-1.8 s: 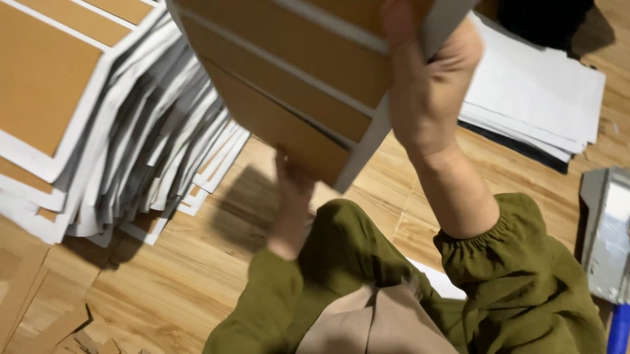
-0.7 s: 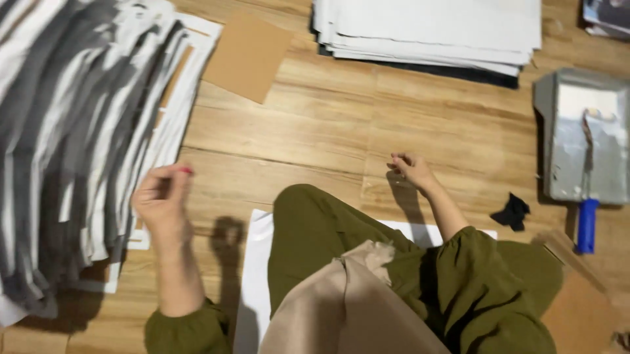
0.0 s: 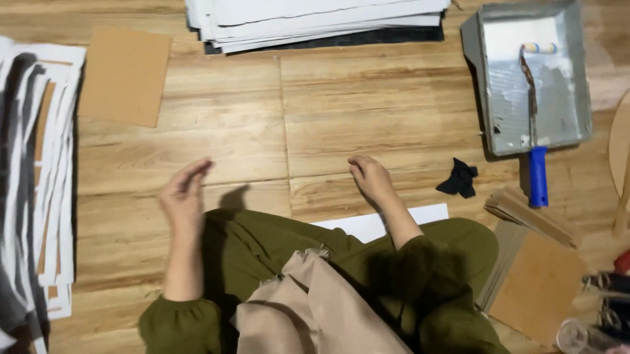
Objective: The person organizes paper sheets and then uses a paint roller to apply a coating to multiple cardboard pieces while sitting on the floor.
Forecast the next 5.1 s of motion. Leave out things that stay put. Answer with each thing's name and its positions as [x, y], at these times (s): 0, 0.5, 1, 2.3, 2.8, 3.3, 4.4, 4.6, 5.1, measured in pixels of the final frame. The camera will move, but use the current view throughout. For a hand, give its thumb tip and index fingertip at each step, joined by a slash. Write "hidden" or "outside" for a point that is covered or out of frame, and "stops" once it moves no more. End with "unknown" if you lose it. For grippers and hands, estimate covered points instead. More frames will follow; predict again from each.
glossy dark tan cardboard sheet: [537, 286] [537, 286] [546, 263] [397, 116] [307, 153] [305, 147] [299, 145] [299, 145] [54, 248]
right hand: [351, 168]/[349, 161] [584, 258]/[611, 263] [549, 286]/[569, 291] [439, 135]/[448, 118] [356, 160]/[348, 152] [348, 164]/[344, 152] [344, 153]/[344, 144] [346, 152]/[344, 143] [337, 155]/[332, 151]

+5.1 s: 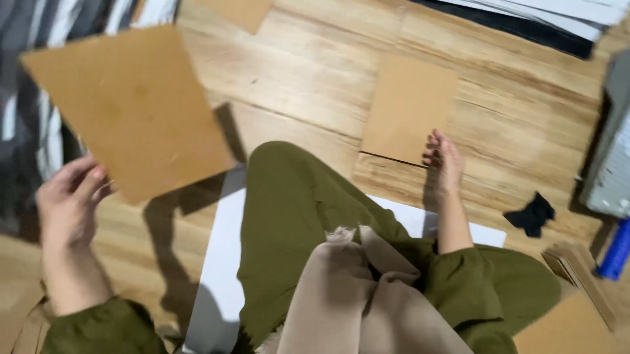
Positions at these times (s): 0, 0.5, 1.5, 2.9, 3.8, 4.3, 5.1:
glossy dark tan cardboard sheet: [135, 108] [107, 246] [130, 239] stops
light tan cardboard sheet: [238, 10] [238, 10] outside [440, 107] [438, 101] stops
paint roller with blue handle: [622, 231] [622, 231] [622, 231] [622, 231] outside outside outside
left hand: [97, 172]/[95, 162] [77, 297]/[77, 288] [281, 29]/outside [401, 137]/[393, 111] [403, 158]/[401, 110] [403, 158]/[401, 111] [413, 155]/[409, 106]
right hand: [444, 142]/[438, 134] [440, 138]/[435, 132] [393, 97]/[392, 88] [546, 165]/[569, 167] outside outside [614, 300]/outside

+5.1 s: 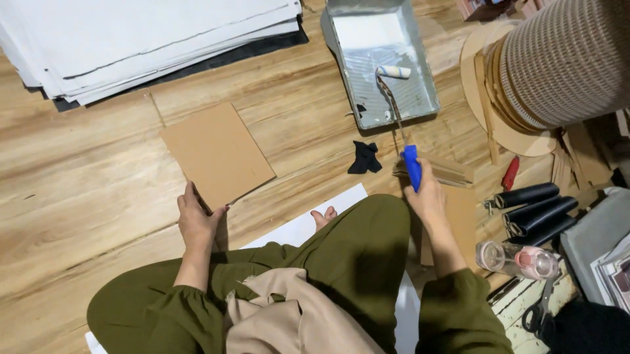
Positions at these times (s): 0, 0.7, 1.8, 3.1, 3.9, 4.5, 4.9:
paint roller with blue handle: [401, 128] [290, 175] [254, 217] [253, 215] [210, 201] [265, 226] [284, 237]
left hand: [228, 210]/[190, 182] [230, 208]/[196, 182] [212, 217]/[180, 192] [218, 213]/[191, 196] [215, 210]/[199, 203] [176, 211]/[166, 204] [168, 212]/[160, 206]
right hand: [407, 186]/[418, 157] [348, 242]/[345, 213] [326, 274]/[312, 243] [327, 268]/[308, 241] [282, 244]/[261, 220] [326, 286]/[309, 258] [351, 302]/[330, 269]

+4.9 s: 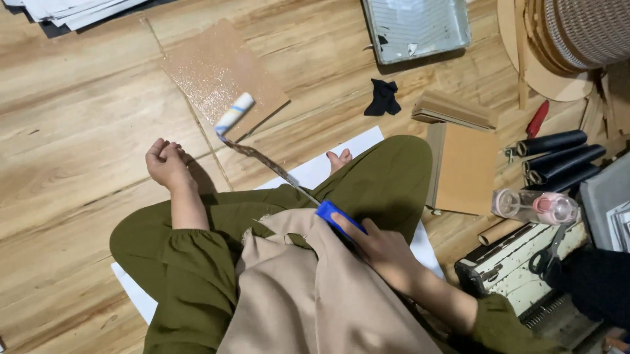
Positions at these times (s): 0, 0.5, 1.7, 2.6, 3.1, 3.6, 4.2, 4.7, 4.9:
paint roller with blue handle: [291, 181] [305, 186] [307, 163] [332, 179] [304, 190] [320, 167] [308, 157] [255, 121] [249, 142]
right hand: [355, 250]/[337, 217] [367, 253]/[353, 224] [367, 229]/[355, 199] [391, 253]/[383, 215] [370, 252]/[356, 221] [381, 239]/[367, 204] [358, 226]/[346, 198] [303, 188]/[290, 157] [301, 197]/[284, 171]

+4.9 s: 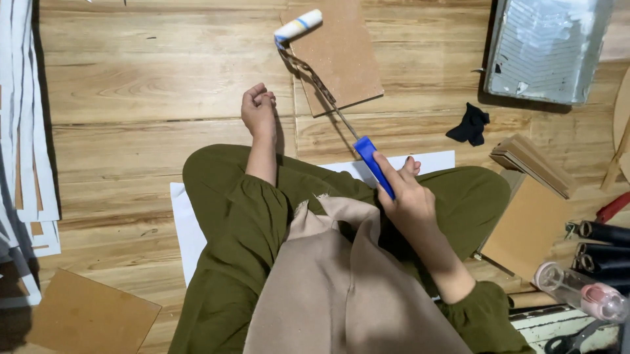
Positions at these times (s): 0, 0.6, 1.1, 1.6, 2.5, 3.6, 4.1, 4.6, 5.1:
light tan cardboard sheet: [332, 56] [332, 56] [332, 56] [328, 55] [330, 44] [147, 190] stops
paint roller with blue handle: [341, 116] [371, 186] [557, 104] [522, 92] [531, 123] stops
bundle of narrow cardboard strips: [534, 165] [534, 165] [534, 165] [534, 165] [534, 165] [534, 165] [534, 165] [565, 179] outside
left hand: [265, 98]/[261, 86] [263, 95]/[261, 83] [311, 107]/[299, 96] [323, 110]/[300, 100] [292, 86]/[291, 76] [100, 184]/[97, 185] unknown
right hand: [380, 185]/[376, 154] [416, 270]/[417, 236] [537, 183]/[575, 158] [502, 119]/[511, 102] [389, 85]/[380, 95] [511, 142]/[519, 126] outside [552, 174]/[560, 165] outside

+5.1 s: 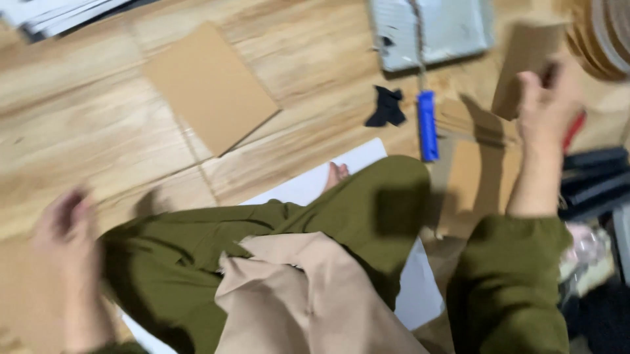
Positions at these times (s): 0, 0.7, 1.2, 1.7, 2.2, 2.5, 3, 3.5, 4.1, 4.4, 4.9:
bundle of narrow cardboard strips: hidden [152, 120] [121, 126] [97, 122] [104, 122] [105, 122] [96, 120] [96, 118] stops
narrow cardboard strip: hidden [206, 140] [211, 119] [203, 121] [200, 124] [190, 123] [185, 123] stops
narrow cardboard strip: hidden hidden hidden hidden hidden hidden hidden [160, 117] [232, 101] [220, 110] [212, 111]
left hand: [86, 202]/[75, 194] [197, 142]/[203, 129] [140, 130]/[144, 125] [173, 127]/[172, 120] [174, 126]/[172, 119] [168, 125]/[167, 117] [171, 126]/[168, 117] [155, 126]/[161, 115] [158, 128]/[161, 121] [171, 129]/[171, 122] [169, 134]/[176, 125]
right hand: [528, 77]/[543, 65] [210, 137]/[210, 109] [212, 112]/[215, 100] [206, 116]/[202, 105] [202, 118]/[200, 110] [193, 121]/[193, 110] [186, 141]/[181, 110] [170, 128]/[170, 116] [243, 112]/[245, 100] [232, 122]/[232, 110] [224, 116]/[223, 108]

